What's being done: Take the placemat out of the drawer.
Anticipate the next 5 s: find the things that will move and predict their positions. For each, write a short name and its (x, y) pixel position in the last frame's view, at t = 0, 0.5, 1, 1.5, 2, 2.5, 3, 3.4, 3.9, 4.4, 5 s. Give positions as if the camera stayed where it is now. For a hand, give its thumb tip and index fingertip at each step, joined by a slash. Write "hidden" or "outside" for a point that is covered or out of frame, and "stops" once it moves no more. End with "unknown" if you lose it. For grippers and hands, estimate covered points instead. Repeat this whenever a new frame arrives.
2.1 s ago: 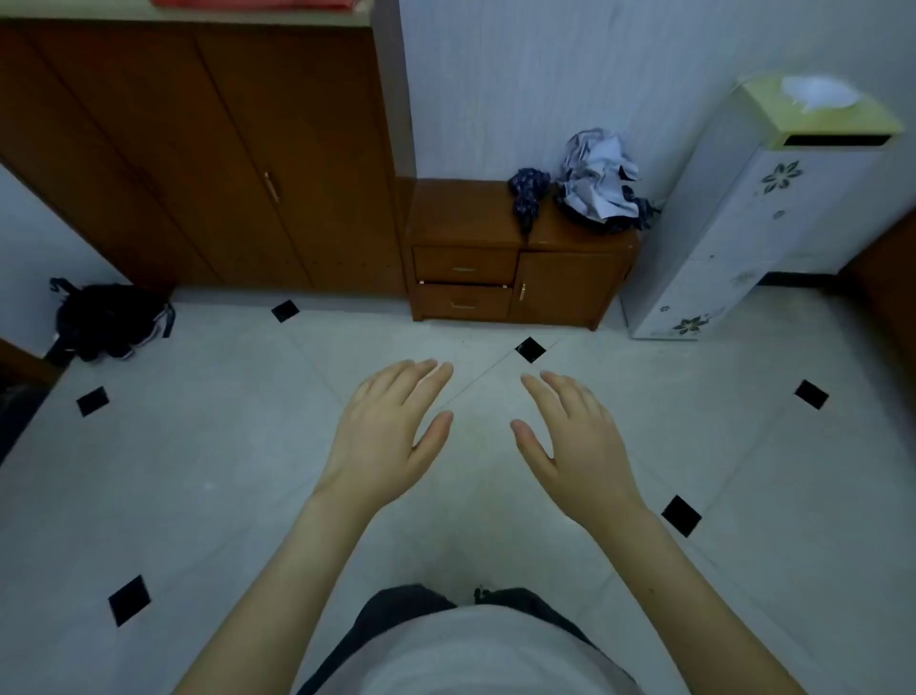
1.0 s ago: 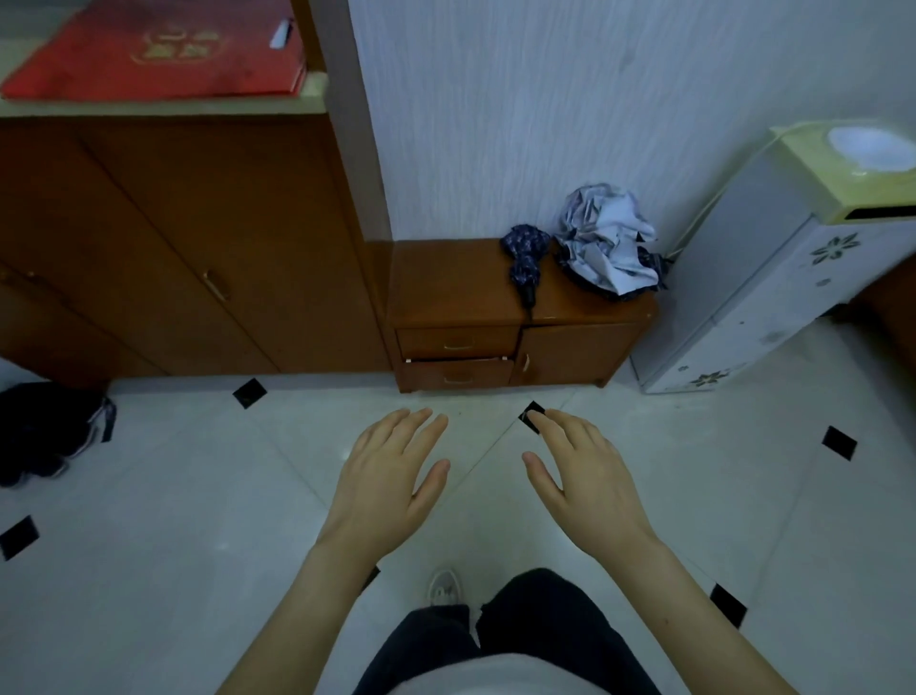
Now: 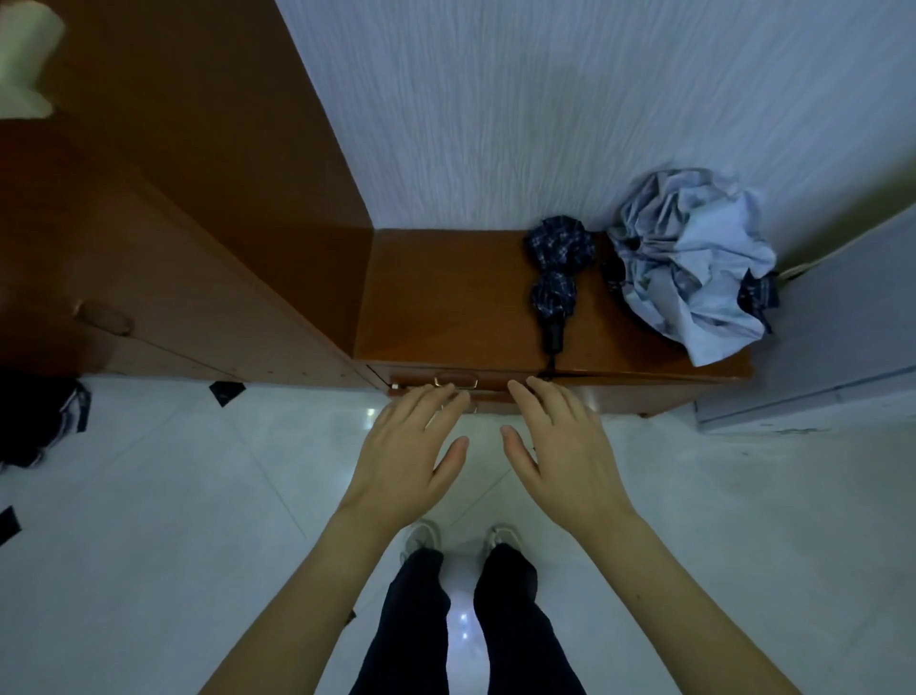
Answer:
wooden drawer with white interior: (484, 401) (484, 401) (484, 401) (484, 401) (460, 403) (461, 401) (460, 409) (458, 421) (455, 443) (455, 479) (455, 495)
left hand: (462, 435)/(464, 398) (443, 375)/(445, 342) (449, 384)/(447, 353) (448, 394)/(446, 371) (445, 420)/(446, 400) (449, 405)/(450, 390) (448, 409)/(452, 393) (447, 422)/(450, 408) (446, 447)/(450, 436) (441, 490)/(443, 477) (439, 505)/(442, 492)
right hand: (509, 424)/(515, 390) (460, 375)/(471, 343) (455, 388)/(458, 360) (459, 384)/(459, 359) (468, 386)/(460, 370) (465, 394)/(455, 382) (468, 393)/(455, 380) (476, 397)/(464, 377) (490, 390)/(464, 378) stops

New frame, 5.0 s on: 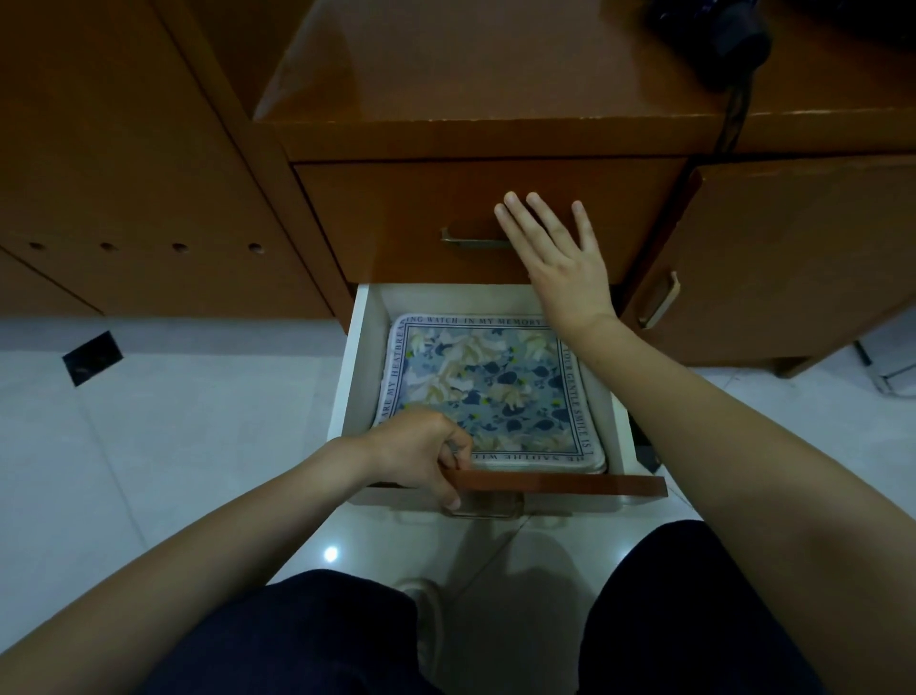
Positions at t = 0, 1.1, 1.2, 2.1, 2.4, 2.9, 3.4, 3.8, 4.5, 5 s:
wooden drawer with white interior: (491, 489) (471, 483) stops
stack of blue floral placemats: (487, 387) (471, 382) (468, 380) (458, 385) (459, 386) (456, 383) (450, 358) (464, 296) (471, 323) (474, 319)
left hand: (457, 510)/(462, 480) (465, 446)/(471, 431) (467, 434)/(472, 429) (460, 432)/(465, 422) (461, 433)/(470, 427) (458, 428)/(454, 420) (432, 414)/(449, 400) (428, 365)/(437, 350) (386, 372)/(399, 371) (365, 374)/(381, 342)
right hand: (566, 264)/(509, 205) (479, 450)/(474, 421) (479, 455)/(471, 424) (478, 469)/(470, 439) (477, 450)/(470, 444) (468, 449)/(461, 431) (476, 409)/(480, 417) (476, 368)/(458, 350) (551, 444)/(494, 375) (571, 296)/(553, 292)

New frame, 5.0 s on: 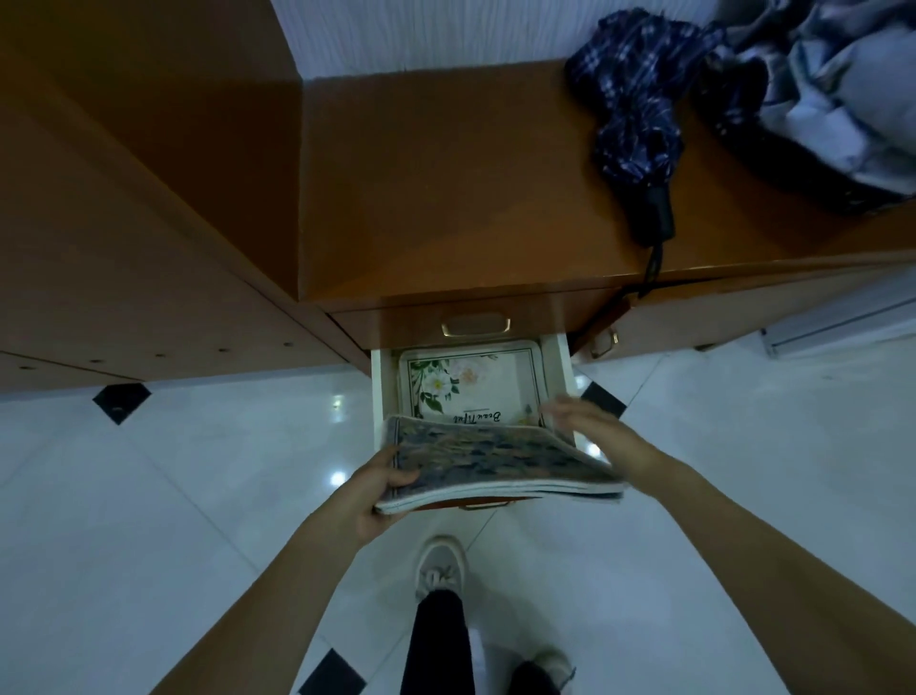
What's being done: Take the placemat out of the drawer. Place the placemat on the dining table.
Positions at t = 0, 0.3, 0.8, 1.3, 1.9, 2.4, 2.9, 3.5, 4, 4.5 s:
stack of blue floral placemats: (490, 457) (486, 484) outside hidden hidden hidden hidden hidden hidden hidden
left hand: (420, 478)/(420, 442) (389, 516)/(395, 465) outside/(323, 592) unknown
right hand: (545, 420)/(533, 404) (578, 498)/(561, 464) outside/(722, 552) unknown

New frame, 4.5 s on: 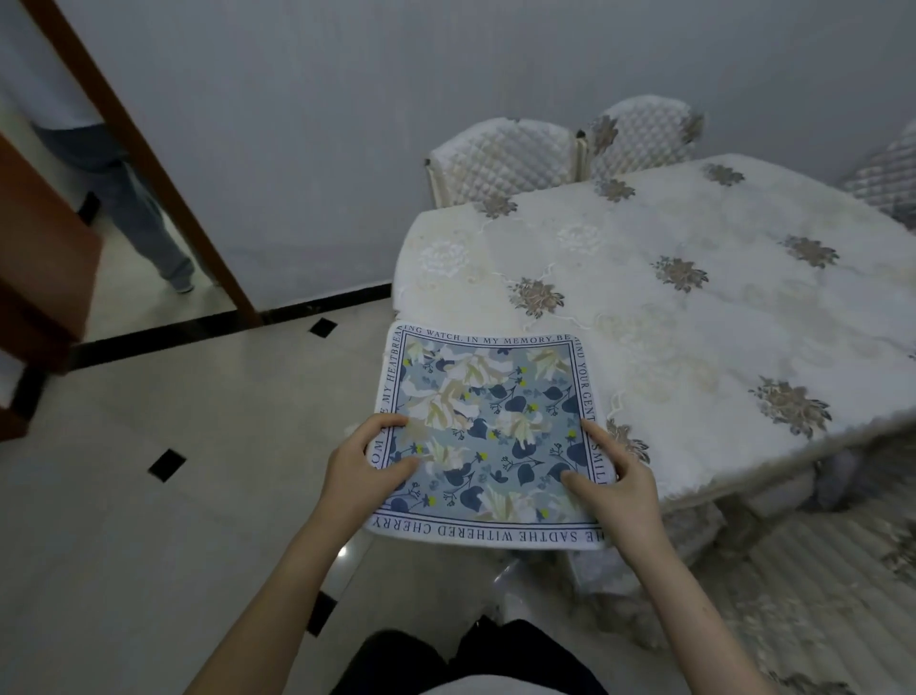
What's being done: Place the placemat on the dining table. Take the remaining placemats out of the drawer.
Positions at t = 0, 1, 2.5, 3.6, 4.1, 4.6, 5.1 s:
stack of blue floral placemats: (485, 430) (470, 319) (462, 324) hidden hidden hidden hidden
left hand: (415, 462)/(410, 427) (436, 311)/(446, 297) (503, 361)/(516, 364) outside unknown
right hand: (563, 476)/(576, 421) (478, 384)/(517, 376) (524, 447)/(558, 450) outside unknown

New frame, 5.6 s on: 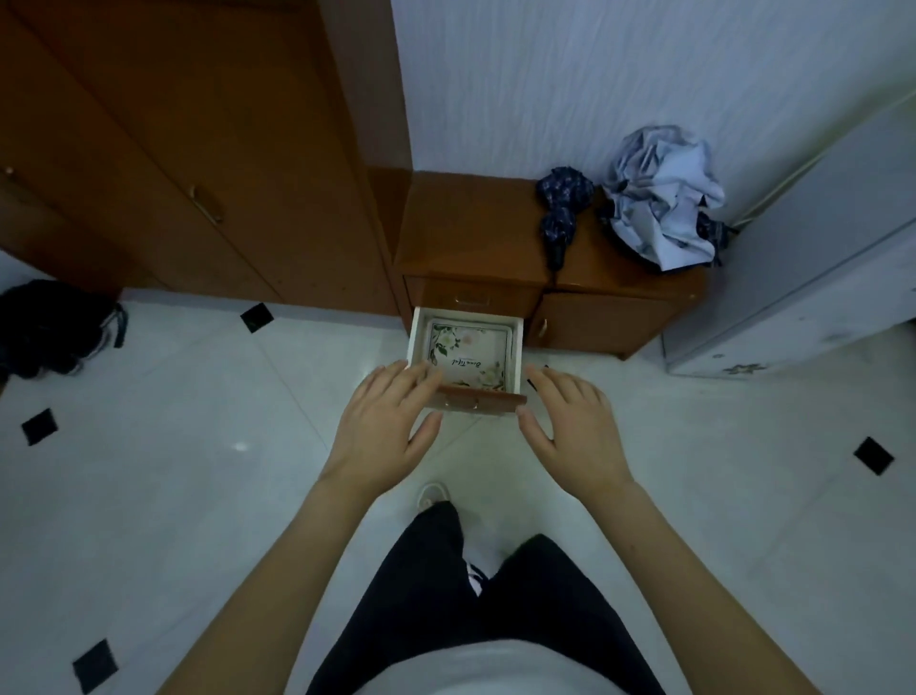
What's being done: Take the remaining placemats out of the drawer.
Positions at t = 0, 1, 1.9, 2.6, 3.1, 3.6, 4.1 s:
left hand: (435, 407)/(435, 374) (448, 349)/(449, 338) (442, 382)/(446, 372) (442, 380)/(449, 374) (437, 380)/(454, 376) (438, 341)/(434, 335) (432, 356)/(433, 341)
right hand: (523, 404)/(527, 373) (480, 347)/(482, 335) (467, 386)/(467, 378) (464, 387)/(465, 379) (469, 380)/(465, 371) (481, 378)/(464, 356) (465, 372)/(462, 363)

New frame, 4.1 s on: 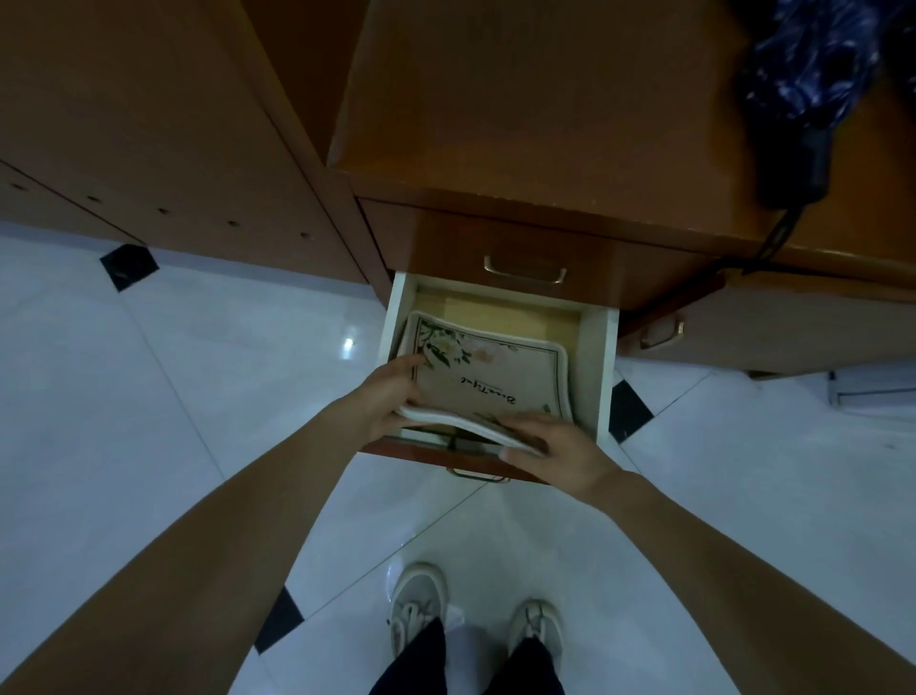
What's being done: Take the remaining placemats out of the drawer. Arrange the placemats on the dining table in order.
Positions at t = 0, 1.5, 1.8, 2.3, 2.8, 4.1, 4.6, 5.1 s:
stack of white floral "Beautiful" placemats: (487, 384) (561, 477) hidden hidden hidden hidden hidden hidden
left hand: (425, 400)/(430, 357) (350, 580)/(356, 456) unknown
right hand: (501, 446)/(494, 417) (723, 639)/(731, 483) unknown

